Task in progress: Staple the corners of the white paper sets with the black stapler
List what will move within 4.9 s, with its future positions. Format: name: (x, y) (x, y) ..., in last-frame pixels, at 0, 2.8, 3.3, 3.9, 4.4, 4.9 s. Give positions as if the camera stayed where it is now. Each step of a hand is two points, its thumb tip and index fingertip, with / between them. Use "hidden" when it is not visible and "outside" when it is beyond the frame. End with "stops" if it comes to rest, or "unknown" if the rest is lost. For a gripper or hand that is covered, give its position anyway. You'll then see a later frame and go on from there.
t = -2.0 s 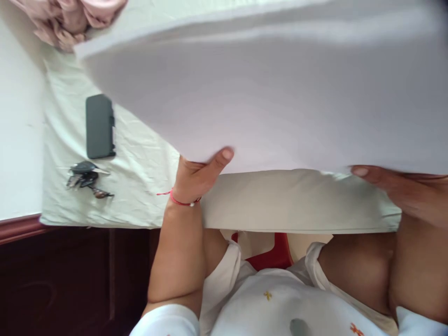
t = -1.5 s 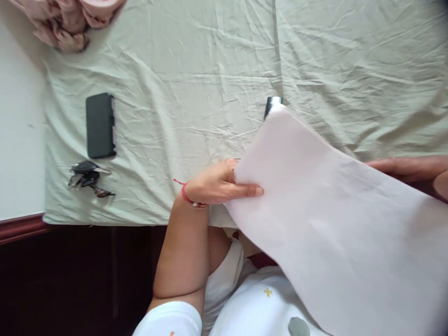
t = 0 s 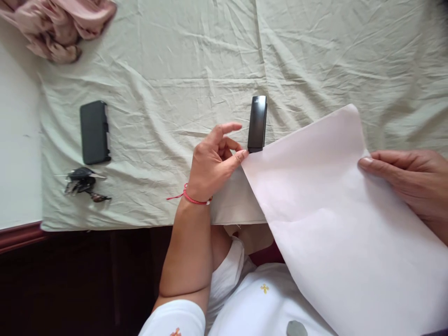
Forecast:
stack of white paper sheets: (339, 224) (330, 188) (330, 190) (327, 187) (325, 180) (331, 175)
left hand: (255, 152)/(244, 131) (255, 147)/(259, 156) (255, 148)/(261, 150) (252, 144)/(257, 148) (259, 143)/(244, 111) (263, 207)/(236, 105)

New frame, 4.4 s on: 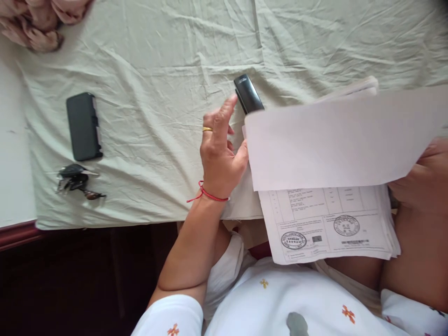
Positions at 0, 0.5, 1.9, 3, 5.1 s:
left hand: (257, 135)/(241, 100) (261, 202)/(229, 88) (312, 188)/(319, 157) (325, 187)/(329, 158) (257, 151)/(255, 167)
right hand: (357, 154)/(366, 146) (360, 149)/(368, 136) (357, 150)/(354, 152) (360, 150)/(354, 148) unknown

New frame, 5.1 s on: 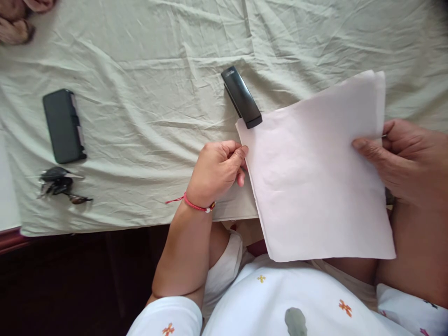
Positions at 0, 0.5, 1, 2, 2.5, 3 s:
stack of white paper sheets: (320, 173) (323, 171) (324, 171) (322, 172) (330, 183) (334, 183)
left hand: (249, 148)/(247, 166) (256, 171)/(254, 174) (254, 170)/(256, 173) (258, 162)/(256, 171) (232, 125)/(230, 121) (257, 130)/(271, 119)

